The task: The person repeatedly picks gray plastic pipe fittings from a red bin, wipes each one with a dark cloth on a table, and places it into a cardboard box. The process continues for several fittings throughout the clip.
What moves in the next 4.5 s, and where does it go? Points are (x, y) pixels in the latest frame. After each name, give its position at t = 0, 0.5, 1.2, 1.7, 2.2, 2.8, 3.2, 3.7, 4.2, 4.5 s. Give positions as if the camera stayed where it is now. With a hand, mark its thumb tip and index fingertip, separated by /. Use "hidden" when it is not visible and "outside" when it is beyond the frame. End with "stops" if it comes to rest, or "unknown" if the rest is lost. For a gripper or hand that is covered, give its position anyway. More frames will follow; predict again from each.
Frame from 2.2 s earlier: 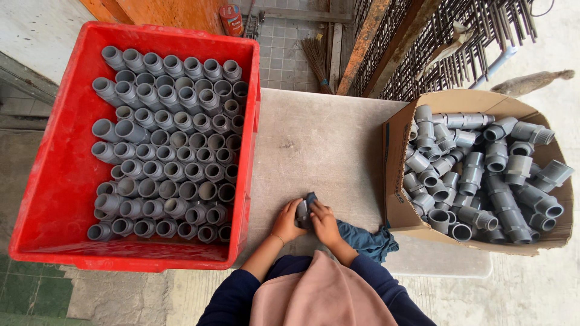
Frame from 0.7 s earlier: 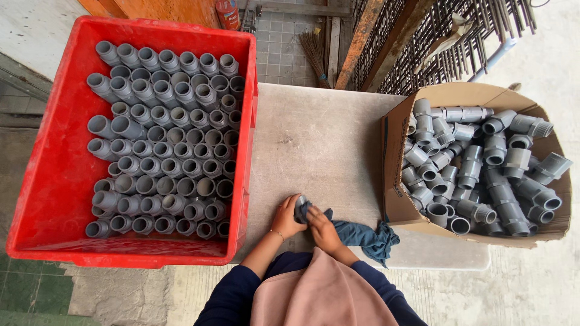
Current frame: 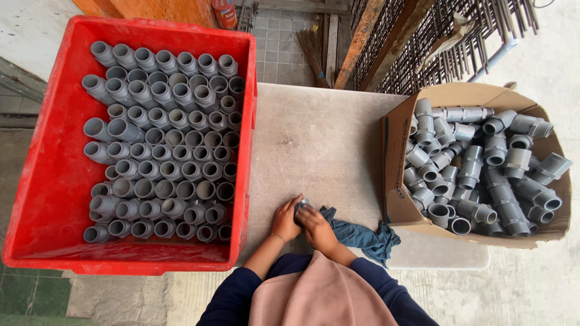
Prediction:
right hand: (305, 225)/(293, 213) (311, 227)/(297, 221) (314, 219)/(308, 204) (306, 224)/(296, 219) (322, 215)/(312, 207) (316, 214)/(305, 199) (302, 221)/(294, 208) (310, 223)/(297, 214) (313, 224)/(299, 214) (307, 228)/(296, 219)

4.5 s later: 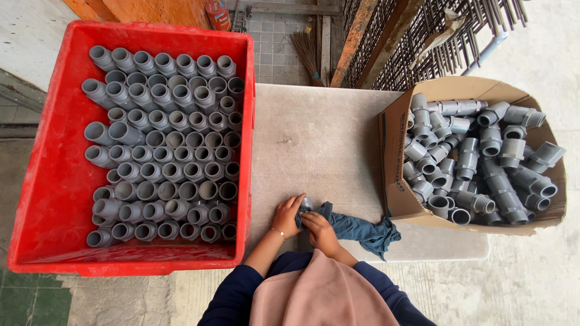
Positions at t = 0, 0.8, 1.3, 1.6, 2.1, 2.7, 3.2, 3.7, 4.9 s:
dark blue-gray cloth: (361, 229) (360, 231) (359, 231) (364, 233) (362, 231) (365, 232) (360, 232) (364, 232) (373, 232)
left hand: (303, 228)/(305, 193) (303, 229)/(298, 194) (302, 230)/(301, 194) (306, 231)/(297, 193) (305, 229)/(300, 199) (306, 229)/(300, 195) (312, 229)/(309, 195) (308, 229)/(306, 196) (315, 224)/(309, 191)
right hand: (309, 226)/(298, 218) (309, 234)/(299, 219) (311, 235)/(298, 221) (322, 222)/(315, 203) (303, 217)/(296, 204) (322, 219)/(319, 212) (320, 228)/(314, 216) (321, 224)/(310, 218) (334, 218)/(327, 214)

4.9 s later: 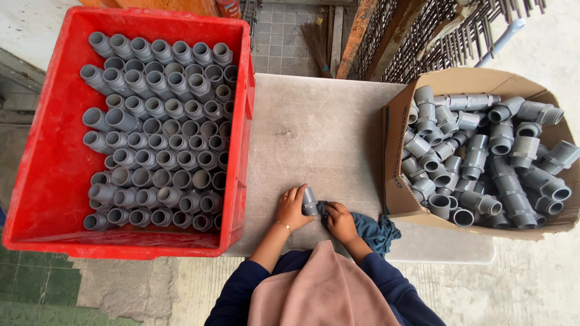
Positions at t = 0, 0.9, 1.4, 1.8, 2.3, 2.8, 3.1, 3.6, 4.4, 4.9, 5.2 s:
left hand: (311, 218)/(306, 184) (309, 216)/(301, 183) (306, 220)/(299, 184) (308, 219)/(301, 184) (309, 222)/(306, 188) (309, 221)/(306, 185) (302, 218)/(301, 185) (307, 222)/(302, 185) (310, 221)/(301, 184) (313, 223)/(304, 188) (327, 190)/(313, 184)
right hand: (330, 212)/(323, 208) (317, 209)/(310, 199) (329, 212)/(319, 207) (318, 217)/(306, 213) (319, 219)/(308, 216) (327, 215)/(318, 206) (313, 221)/(302, 219) (325, 217)/(313, 212) (310, 208)/(301, 195) (319, 207)/(314, 197) (329, 211)/(327, 199)

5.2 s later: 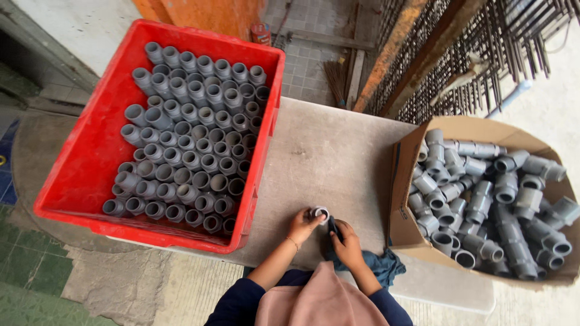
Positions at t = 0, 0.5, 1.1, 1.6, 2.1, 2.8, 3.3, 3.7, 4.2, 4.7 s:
gray plastic pipe fitting: (319, 216) (313, 178) (245, 111) (250, 98) stops
dark blue-gray cloth: (373, 263) (342, 257) stops
left hand: (331, 212)/(317, 205) (304, 193)/(289, 175) (250, 127)/(244, 113) (252, 124)/(250, 109) (256, 125)/(250, 112) (255, 127)/(251, 110) (249, 123)/(234, 110) (246, 130)/(232, 101) (281, 146)/(288, 112) (430, 209)/(448, 181)
right hand: (330, 232)/(330, 220) (310, 190)/(320, 166) (241, 121)/(247, 103) (242, 104)/(257, 93) (247, 107)/(253, 97) (246, 102)/(252, 96) (245, 112)/(253, 88) (248, 112)/(247, 95) (293, 137)/(289, 113) (448, 211)/(454, 182)

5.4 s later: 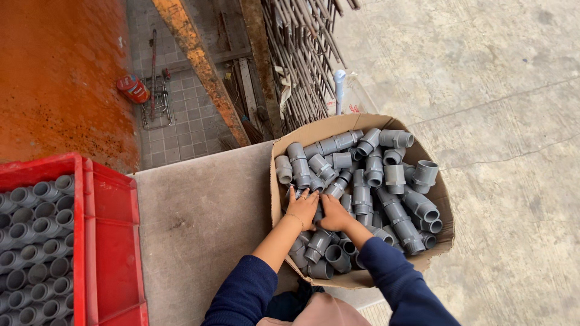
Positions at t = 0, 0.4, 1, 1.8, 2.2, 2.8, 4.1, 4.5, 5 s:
dark blue-gray cloth: (290, 302) (290, 302) (303, 287) (292, 287) (290, 283) (293, 280) (286, 282) stops
gray plastic pipe fitting: (317, 212) (296, 232) (195, 302) (198, 300) (197, 299) (207, 299) stops
left hand: (314, 229)/(317, 196) (294, 259)/(290, 207) (201, 322)/(189, 286) (205, 320)/(192, 282) (206, 316)/(186, 281) (215, 314)/(200, 277) stops
right hand: (314, 223)/(318, 194) (301, 252)/(291, 210) (229, 305)/(212, 291) (204, 305)/(192, 291) (205, 299)/(185, 290) (220, 296)/(209, 284) (200, 311)/(189, 297) (203, 306)/(196, 286) (203, 315)/(191, 304)

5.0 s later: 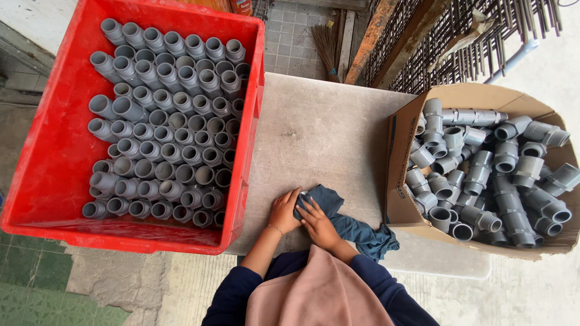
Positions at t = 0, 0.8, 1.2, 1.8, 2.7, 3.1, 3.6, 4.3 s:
right hand: (301, 219)/(294, 206) (305, 211)/(301, 201) (308, 202)/(312, 188) (308, 200)/(310, 194) (312, 211)/(306, 193) (310, 205)/(298, 188) (319, 217)/(308, 200) (305, 220)/(290, 209)

